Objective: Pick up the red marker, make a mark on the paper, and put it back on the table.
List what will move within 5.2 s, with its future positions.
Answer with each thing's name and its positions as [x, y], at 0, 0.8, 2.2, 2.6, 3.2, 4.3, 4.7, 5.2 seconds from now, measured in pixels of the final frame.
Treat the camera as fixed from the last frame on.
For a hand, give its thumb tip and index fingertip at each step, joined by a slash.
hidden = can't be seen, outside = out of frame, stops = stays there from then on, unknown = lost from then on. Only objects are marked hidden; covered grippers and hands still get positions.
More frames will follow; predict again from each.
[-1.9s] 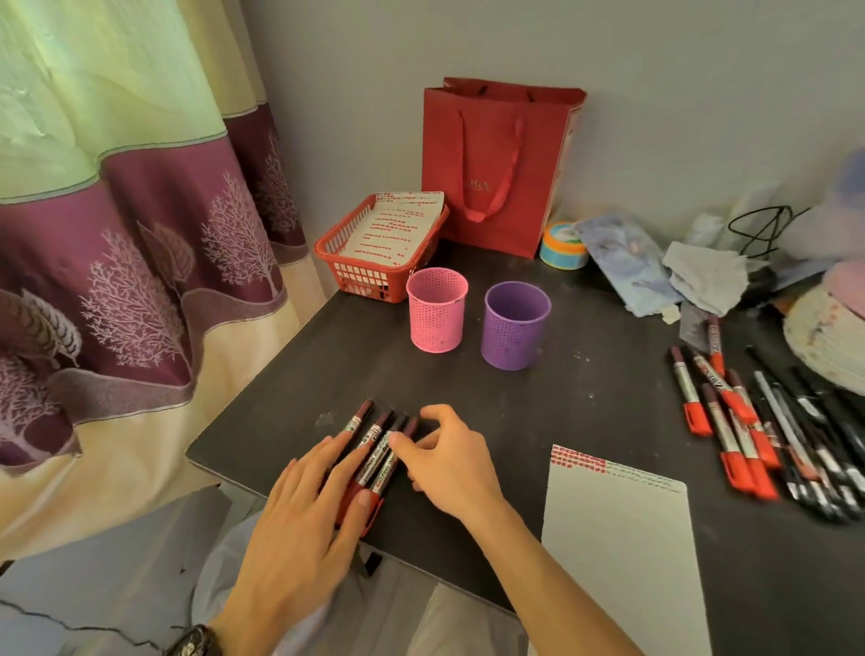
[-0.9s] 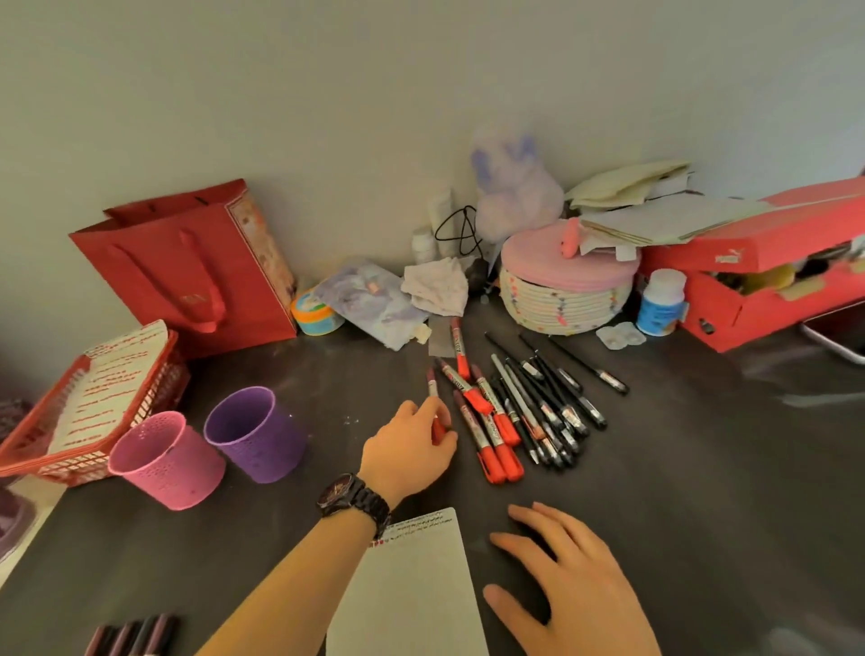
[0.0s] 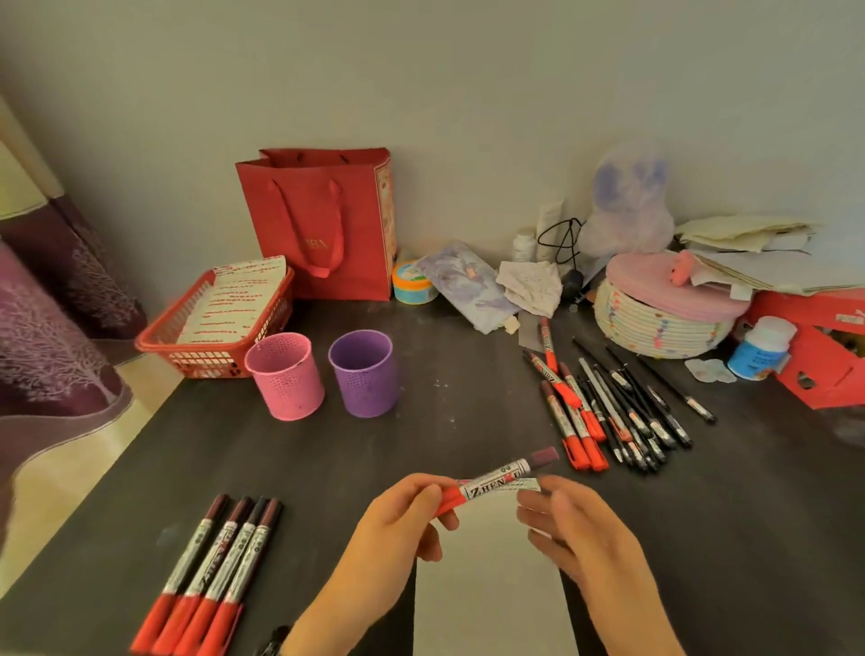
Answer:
red marker: [489, 483] [526, 556] [491, 468] [490, 468] [491, 468] [509, 458] [534, 492] [589, 591]
left hand: [432, 481]/[464, 487] [495, 534]/[471, 581] [431, 507]/[423, 482] [435, 506]/[425, 479] [437, 507]/[421, 494] [436, 508]/[417, 497] [409, 488]/[400, 494] [480, 599]/[478, 557]
right hand: [546, 502]/[532, 488] [559, 473]/[582, 539] [460, 456]/[468, 476] [458, 456]/[464, 475] [461, 456]/[467, 478] [478, 441]/[483, 467] [533, 489]/[504, 487] [600, 570]/[571, 589]

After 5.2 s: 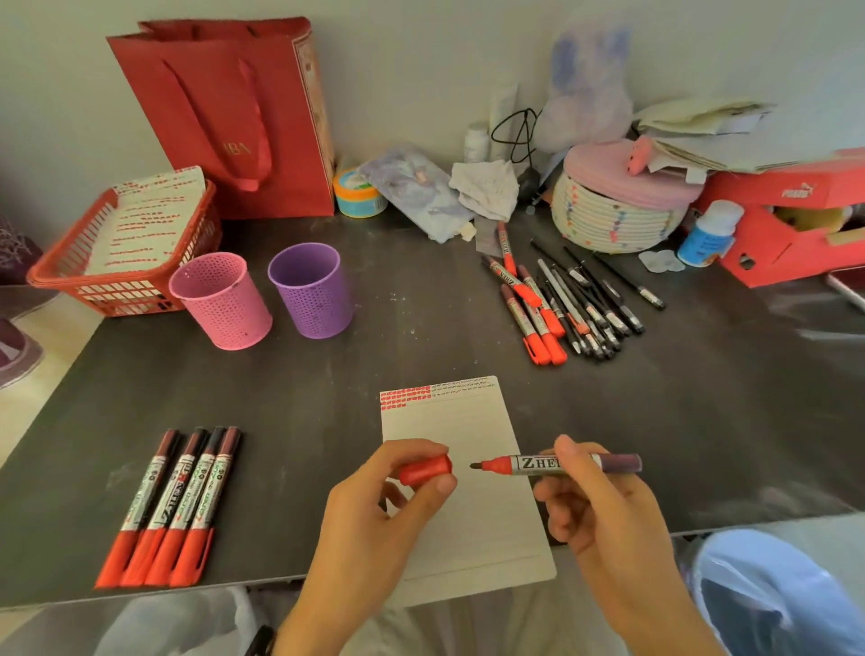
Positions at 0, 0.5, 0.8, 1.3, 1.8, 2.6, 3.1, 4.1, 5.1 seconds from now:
red marker: [554, 464] [511, 494] [493, 517] [429, 499] [448, 490] [283, 479] [247, 496] [237, 499] [237, 492]
left hand: [451, 486]/[447, 451] [478, 509]/[477, 469] [458, 530]/[461, 489] [318, 358]/[371, 413] [377, 358]/[375, 439] [197, 542]/[211, 498] [182, 530]/[190, 473] [184, 518]/[167, 450] [554, 278]/[531, 289]
right hand: [564, 444]/[537, 465] [527, 486]/[510, 487] [499, 532]/[487, 510] [446, 516]/[417, 508] [460, 505]/[451, 514] [283, 437]/[287, 401] [235, 452]/[250, 407] [229, 440]/[264, 395] [564, 425]/[559, 393]

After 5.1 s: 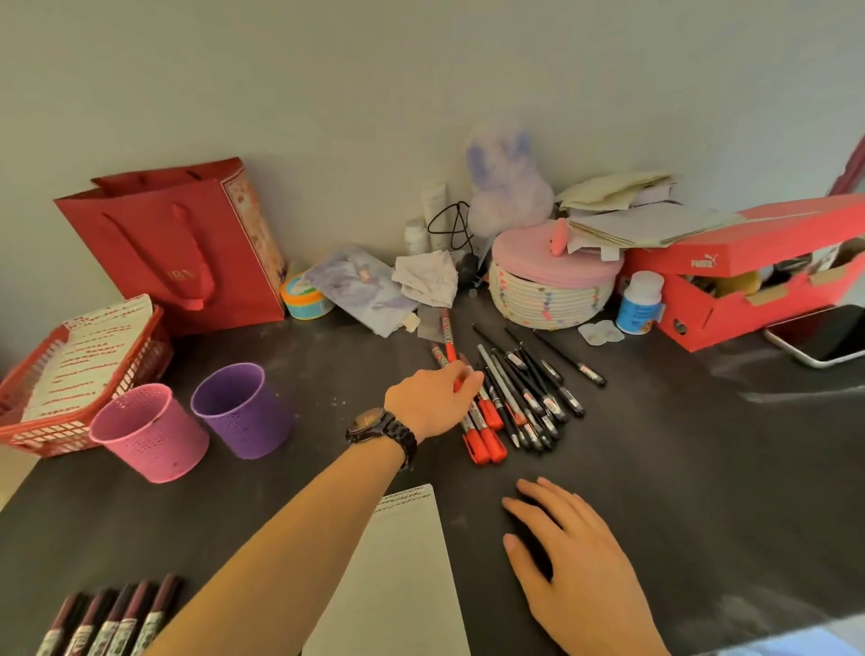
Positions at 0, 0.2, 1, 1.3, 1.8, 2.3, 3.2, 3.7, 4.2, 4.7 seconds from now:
red marker: [453, 372] [445, 378] [373, 554] [388, 602] [411, 643] [539, 504] [383, 479] [388, 486] stops
left hand: [481, 371]/[467, 380] [462, 381]/[452, 385] [308, 597]/[328, 571] outside/[344, 611] [360, 622]/outside [223, 597]/outside [332, 551]/[312, 504] stops
right hand: [501, 539]/[496, 498] [505, 535]/[499, 494] [461, 541]/[463, 512] [378, 608]/[381, 585] [441, 558]/[447, 638] [539, 424]/[567, 501] [344, 473]/[349, 492] [354, 482]/[361, 503] stops

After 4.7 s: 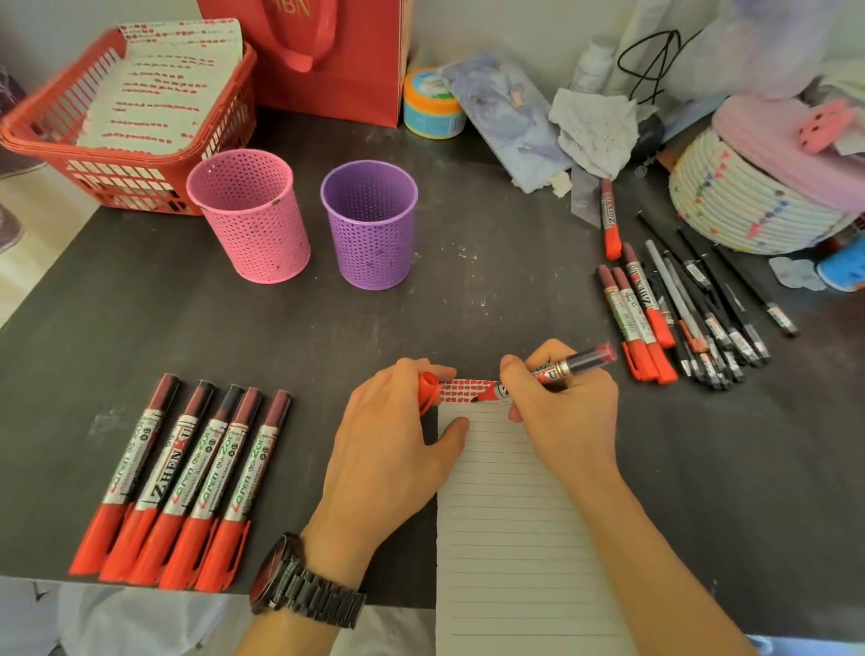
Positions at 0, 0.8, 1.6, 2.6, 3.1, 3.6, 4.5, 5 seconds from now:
red marker: [546, 373] [546, 374] [638, 408] [686, 484] [622, 488] [618, 514] [630, 554] [672, 611]
left hand: [473, 422]/[451, 373] [471, 424]/[450, 374] [473, 426]/[462, 378] [548, 477]/[552, 443] [554, 483]/[555, 446] [554, 499]/[555, 459] [569, 525]/[590, 486] [554, 311]/[552, 416]
right hand: [509, 357]/[516, 388] [508, 356]/[514, 388] [619, 385]/[578, 388] [678, 457]/[644, 470] [623, 472]/[610, 474] [636, 513]/[618, 501] [638, 549]/[598, 513] [658, 603]/[602, 546]

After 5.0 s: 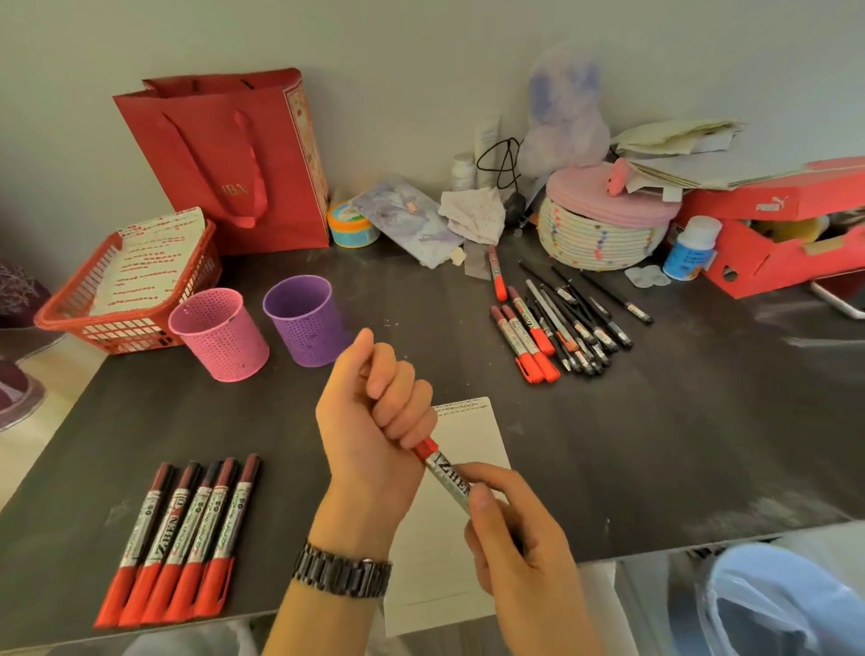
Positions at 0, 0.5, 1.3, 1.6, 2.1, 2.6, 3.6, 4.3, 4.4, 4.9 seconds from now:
red marker: [456, 483] [466, 479] [280, 515] [258, 528] [247, 534] [252, 530] [250, 520] stops
red marker: [515, 344] [515, 344] [515, 344] [515, 344] [515, 344] [515, 344] [515, 344] [494, 335] [486, 324] [468, 378]
left hand: [372, 335]/[378, 393] [414, 347]/[414, 397] [189, 576]/[197, 526] [186, 575]/[203, 520] [192, 577]/[201, 516] [207, 579]/[203, 516] [459, 403]/[465, 363] [502, 344]/[489, 343] [480, 331]/[467, 328] [451, 414]/[450, 386]
right hand: [474, 496]/[444, 475] [481, 487]/[459, 478] [297, 468]/[295, 433] [262, 483]/[262, 444] [246, 488]/[260, 448] [249, 485]/[271, 434] [537, 449]/[541, 405] [541, 441]/[541, 398] [539, 440]/[538, 400] [550, 419]/[545, 394]

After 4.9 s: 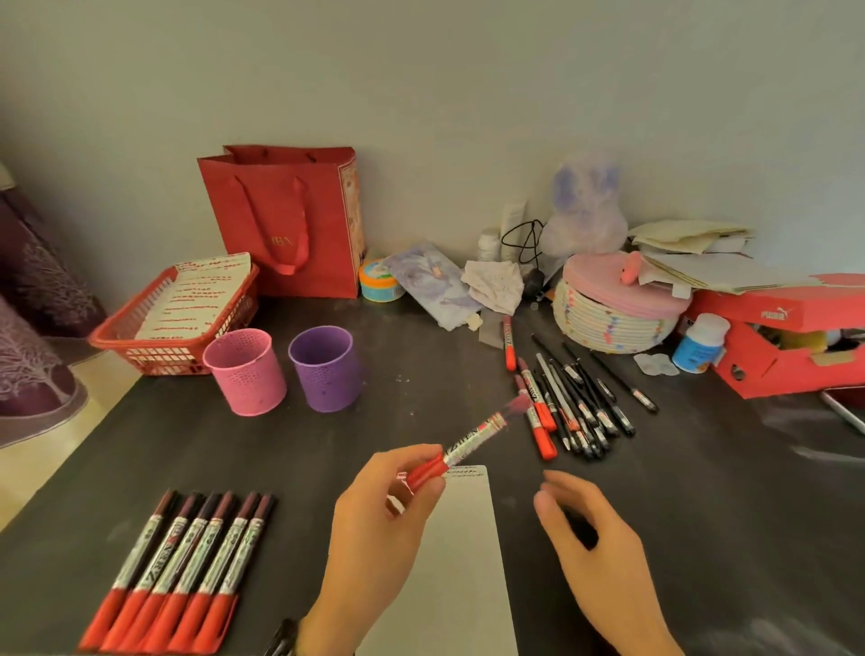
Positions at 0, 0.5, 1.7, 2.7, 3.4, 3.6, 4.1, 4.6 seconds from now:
red marker: [465, 446] [479, 499] [478, 450] [454, 460] [454, 460] [454, 459] [456, 460] [479, 440]
left hand: [444, 480]/[445, 453] [450, 532]/[448, 499] [401, 504]/[387, 480] [399, 498]/[385, 463] stops
right hand: [539, 499]/[539, 472] [513, 487]/[494, 477] [481, 409]/[439, 440] [424, 447]/[430, 469] [423, 447]/[427, 465] [423, 448]/[426, 465] [426, 447]/[427, 463] [443, 416]/[458, 447]

